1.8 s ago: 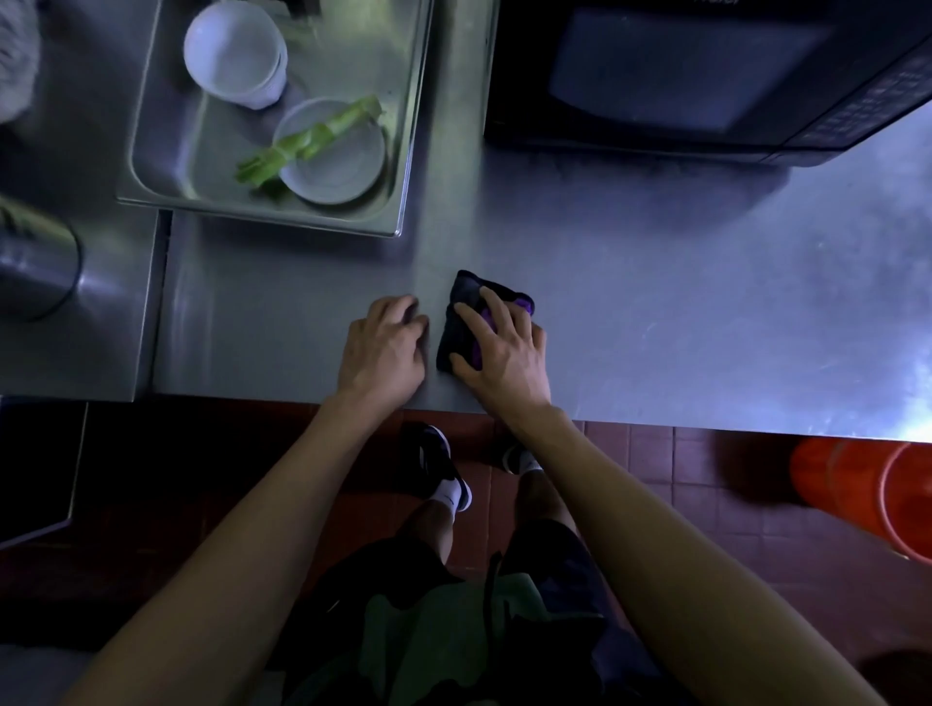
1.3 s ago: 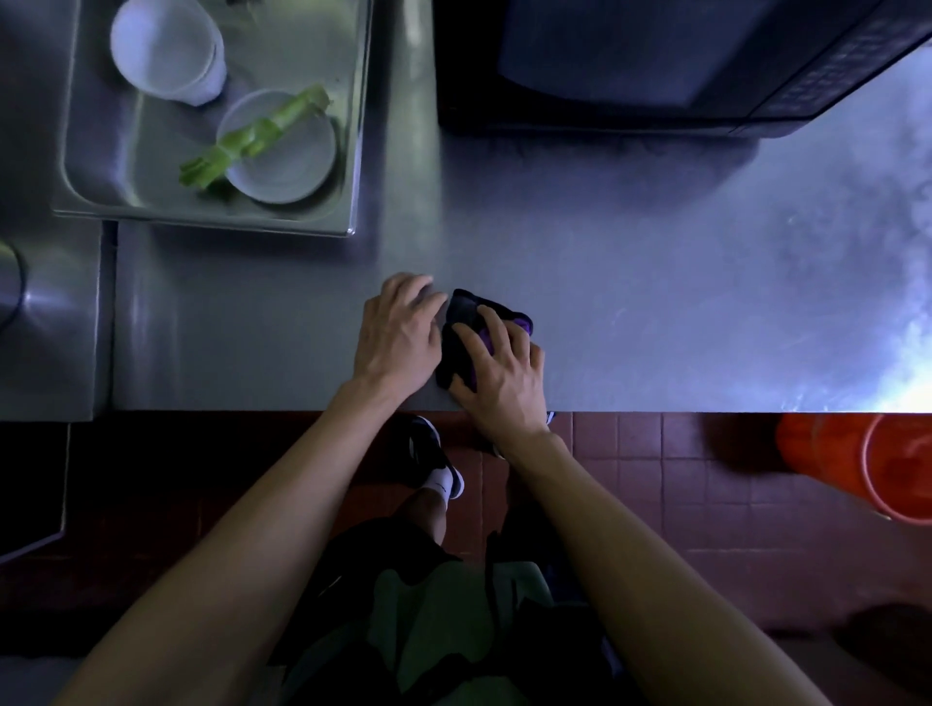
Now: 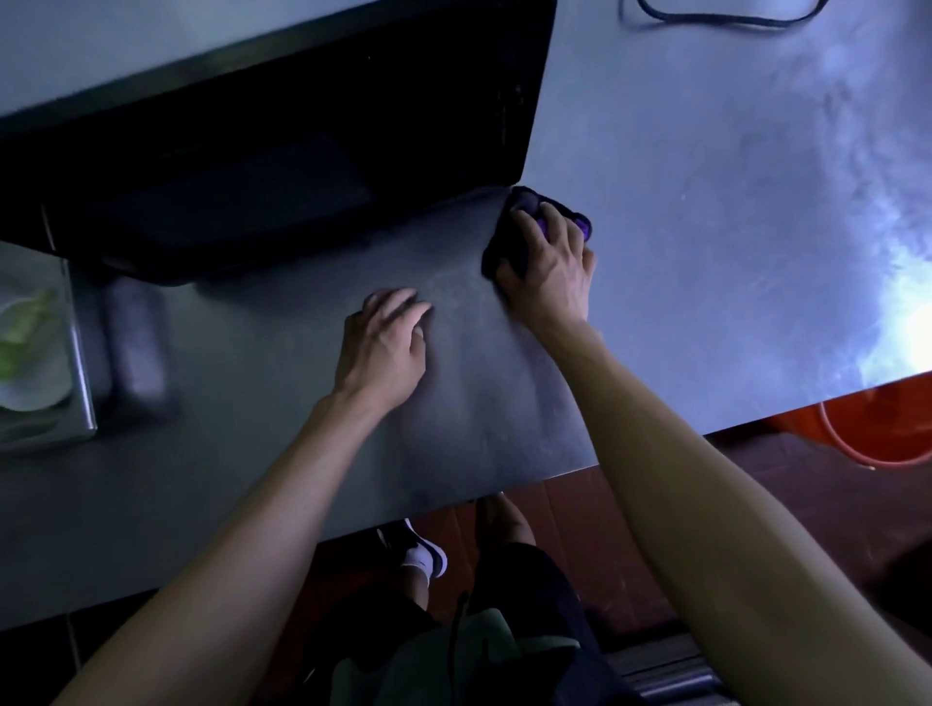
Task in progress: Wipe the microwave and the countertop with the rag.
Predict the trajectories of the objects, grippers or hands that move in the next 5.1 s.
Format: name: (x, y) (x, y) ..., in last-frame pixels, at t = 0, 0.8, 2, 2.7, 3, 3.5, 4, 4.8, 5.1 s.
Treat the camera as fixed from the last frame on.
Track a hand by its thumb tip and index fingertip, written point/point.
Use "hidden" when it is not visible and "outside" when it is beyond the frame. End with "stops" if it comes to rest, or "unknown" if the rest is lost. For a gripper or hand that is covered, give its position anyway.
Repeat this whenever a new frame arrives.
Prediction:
dark gray and purple rag: (534, 233) (327, 492) (366, 463) (402, 335) (359, 356) (215, 324) (61, 192) (77, 195) (226, 146)
left hand: (407, 335)/(418, 313) (212, 556)/(222, 524) (279, 460)/(288, 429) (285, 373)/(295, 336) (242, 378)/(259, 343) (42, 330)/(73, 287) outside outside/(4, 104) (68, 88)/(155, 64)
right hand: (504, 273)/(518, 225) (305, 539)/(308, 483) (374, 493)/(370, 436) (393, 355)/(415, 296) (345, 375)/(374, 316) (199, 332)/(252, 276) (24, 219)/(105, 190) (38, 206)/(131, 186) (193, 154)/(278, 142)

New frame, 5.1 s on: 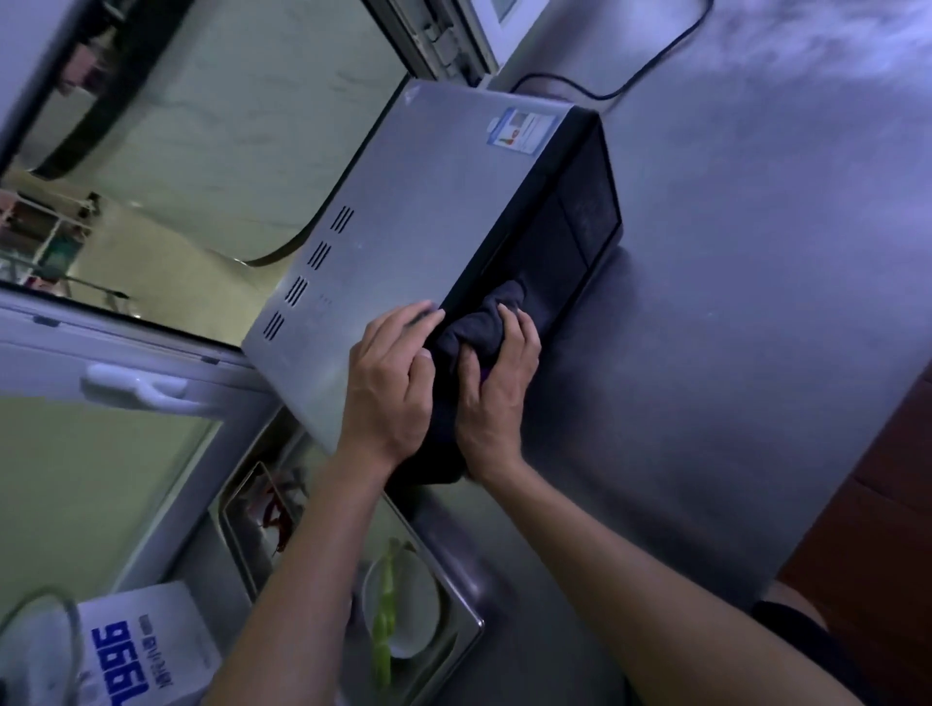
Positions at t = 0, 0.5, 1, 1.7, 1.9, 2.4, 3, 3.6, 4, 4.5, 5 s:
dark gray and purple rag: (479, 329) (587, 173) (567, 247) (431, 469) (438, 456) (550, 312) (593, 262) (457, 481) (491, 567) (630, 596) (808, 559)
left hand: (418, 344)/(436, 310) (510, 223)/(514, 206) (469, 299)/(474, 268) (386, 471)/(387, 429) (393, 447)/(394, 406) (488, 304)/(494, 268) (500, 291)/(520, 241) (402, 479)/(412, 427) (416, 596)/(423, 546) (563, 599)/(565, 554) (710, 572)/(705, 523)
right hand: (469, 345)/(500, 307) (581, 184)/(609, 158) (555, 254)/(581, 231) (413, 476)/(444, 448) (426, 461)/(456, 436) (540, 320)/(566, 305) (581, 267)/(608, 258) (437, 493)/(461, 460) (483, 578)/(492, 536) (640, 618)/(629, 558) (829, 592)/(799, 535)

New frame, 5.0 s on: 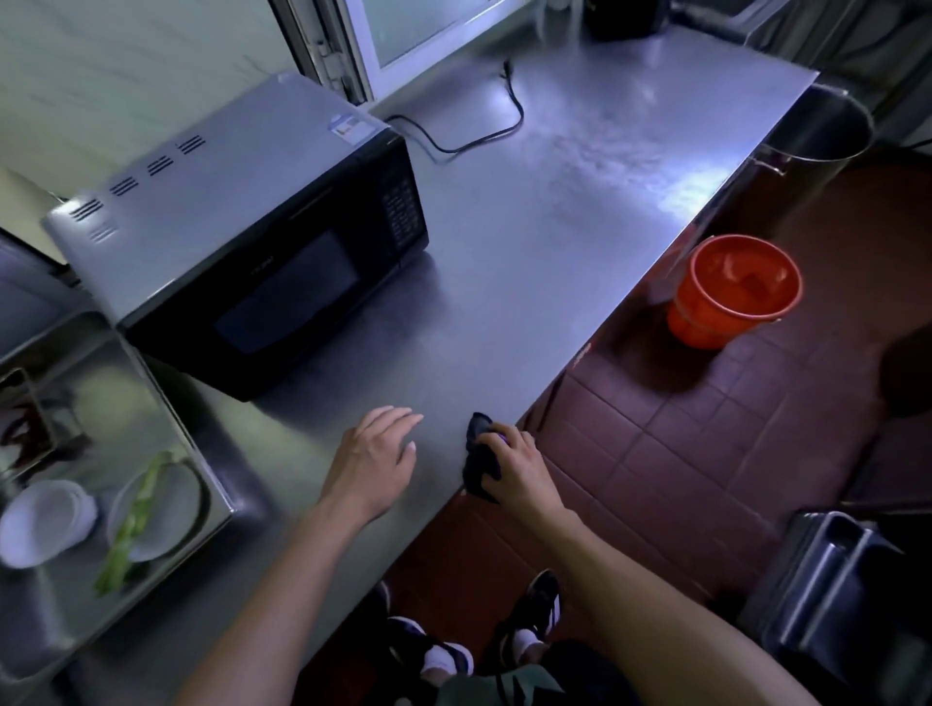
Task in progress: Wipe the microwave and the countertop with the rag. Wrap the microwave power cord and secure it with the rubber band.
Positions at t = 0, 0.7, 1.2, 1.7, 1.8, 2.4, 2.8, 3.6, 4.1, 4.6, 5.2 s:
dark gray and purple rag: (482, 457) (554, 361) (638, 282) (739, 216) (750, 201) (747, 139) (736, 125) (732, 130) (746, 104) stops
left hand: (409, 441)/(416, 413) (510, 328)/(517, 309) (604, 265)/(617, 249) (747, 190)/(754, 182) (760, 181)/(766, 169) (760, 109)/(749, 87) (744, 87)/(746, 71) (754, 94)/(749, 90) (732, 87)/(721, 83) (655, 114)/(638, 108) (578, 141)/(560, 132)
right hand: (488, 477)/(481, 442) (565, 356)/(566, 322) (655, 267)/(665, 233) (794, 184)/(807, 149) (806, 170)/(819, 135) (779, 96)/(784, 67) (775, 73)/(770, 55) (790, 76)/(767, 67) (767, 65)/(757, 66) (686, 94)/(671, 96) (617, 111)/(601, 114)

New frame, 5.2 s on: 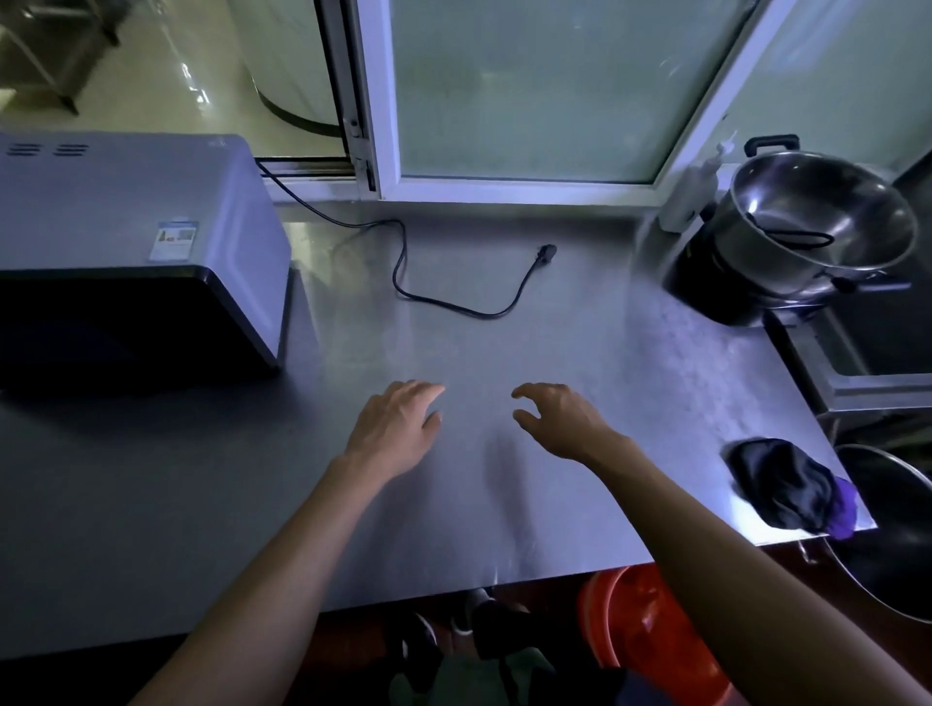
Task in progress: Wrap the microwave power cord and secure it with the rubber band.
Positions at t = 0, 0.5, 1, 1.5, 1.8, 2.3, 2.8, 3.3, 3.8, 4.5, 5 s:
black microwave power cord: (402, 291) (402, 291) (402, 291) (410, 319) (414, 325) (434, 313) (442, 279) (417, 242) (379, 181) (338, 108) (369, 106)
left hand: (435, 410)/(438, 382) (462, 371)/(463, 354) (449, 331)/(447, 317) (409, 293)/(407, 281) (408, 300)/(407, 287) (420, 294)/(422, 285) (431, 246)/(437, 241) (401, 215)/(398, 195) (315, 204)/(308, 155) (333, 231)/(263, 124) (324, 147)/(324, 124)
right hand: (519, 408)/(516, 391) (532, 359)/(526, 348) (498, 321)/(488, 315) (466, 307)/(462, 312) (469, 308)/(460, 311) (501, 290)/(489, 290) (518, 261)/(509, 256) (434, 227)/(435, 219) (377, 185)/(367, 177) (308, 81)/(277, 59) (326, 23)/outside

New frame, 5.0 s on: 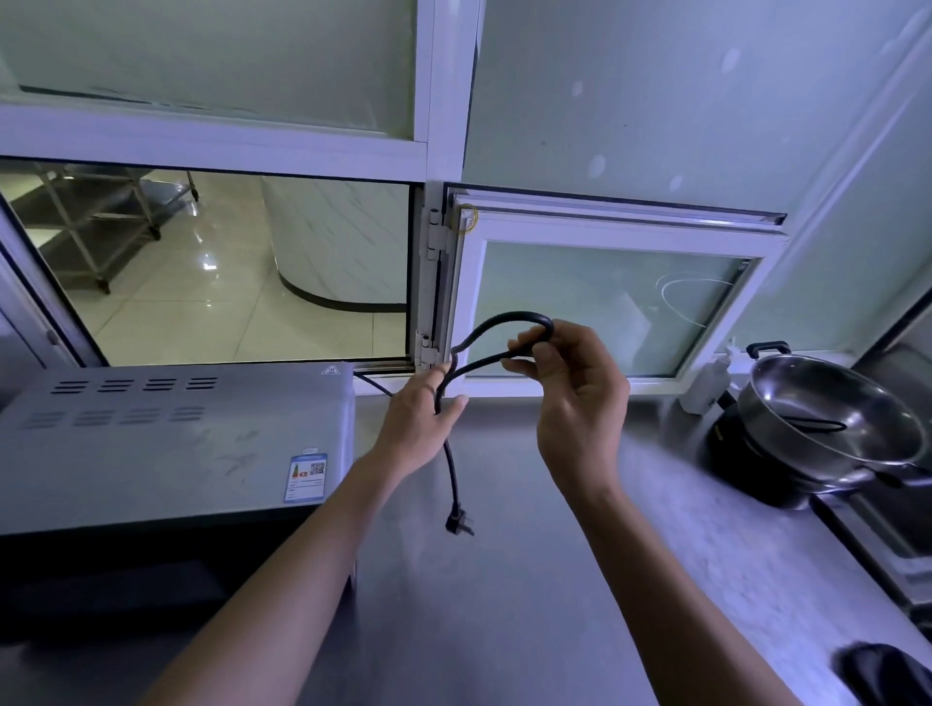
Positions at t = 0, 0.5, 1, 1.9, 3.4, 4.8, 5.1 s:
black microwave power cord: (481, 349) (470, 370) (467, 408) (462, 398) (445, 374) (454, 395) (458, 400)
left hand: (462, 394)/(455, 371) (431, 379)/(433, 401) (416, 388)/(408, 394) (451, 403)/(436, 427) (436, 398)/(448, 375) (431, 423)/(426, 439) (432, 425)/(429, 437)
right hand: (543, 350)/(530, 336) (546, 393)/(541, 378) (534, 439)/(515, 439) (478, 415)/(469, 400) (454, 377)/(450, 386) (454, 368)/(476, 370) (468, 368)/(474, 382)

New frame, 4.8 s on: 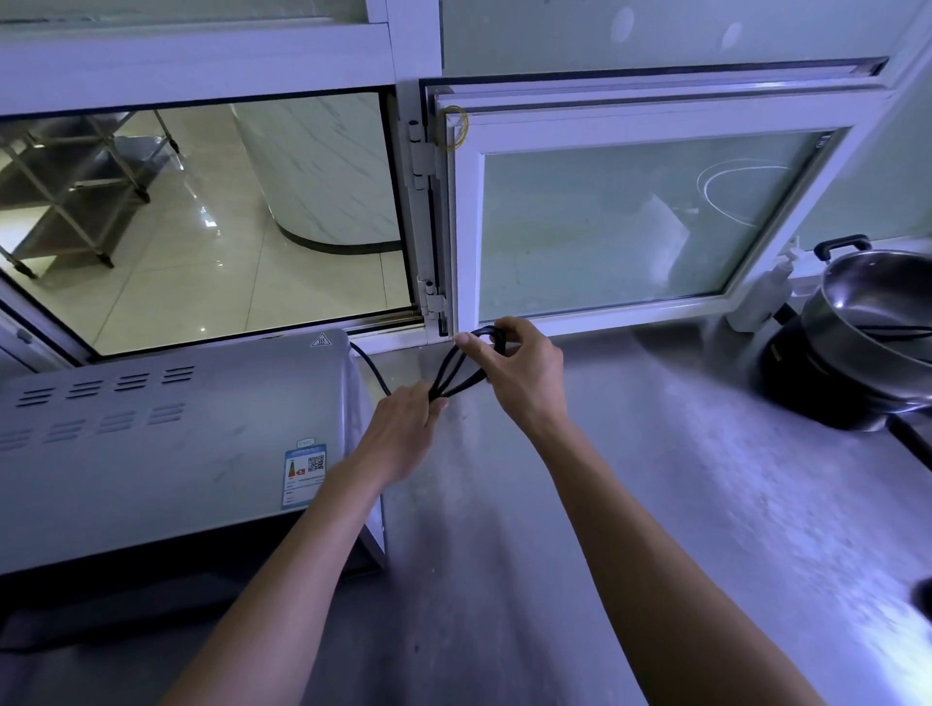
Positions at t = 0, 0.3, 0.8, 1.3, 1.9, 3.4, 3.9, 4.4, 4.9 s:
black microwave power cord: (462, 365) (467, 369) (471, 368) (465, 366) (467, 327) (435, 352) (441, 313) (422, 265) (401, 190)
left hand: (441, 393)/(437, 413) (442, 396)/(441, 409) (438, 385)/(439, 404) (429, 387)/(433, 407) (437, 365)/(442, 382) (406, 374)/(413, 401) (414, 349)/(431, 365) (406, 306)/(427, 316) (386, 236)/(411, 243)
right hand: (457, 331)/(486, 328) (476, 328)/(485, 341) (497, 332)/(488, 340) (484, 324)/(480, 329) (522, 361)/(520, 348) (448, 305)/(455, 324) (467, 282)/(472, 288) (476, 252)/(478, 250) (461, 121)/(464, 129)

